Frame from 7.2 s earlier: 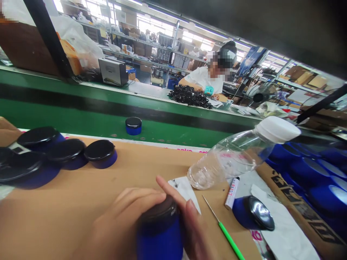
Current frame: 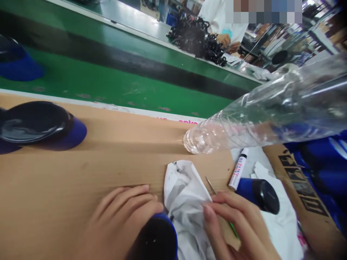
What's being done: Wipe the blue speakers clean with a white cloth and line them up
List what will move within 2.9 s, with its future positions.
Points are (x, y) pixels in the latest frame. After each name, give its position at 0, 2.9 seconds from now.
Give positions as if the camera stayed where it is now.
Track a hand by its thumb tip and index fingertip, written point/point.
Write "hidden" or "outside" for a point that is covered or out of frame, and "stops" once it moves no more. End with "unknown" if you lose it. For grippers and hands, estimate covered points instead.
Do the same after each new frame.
blue speaker with black top: (155, 240) (150, 251)
left hand: (144, 226)/(161, 212) (149, 237)/(162, 208)

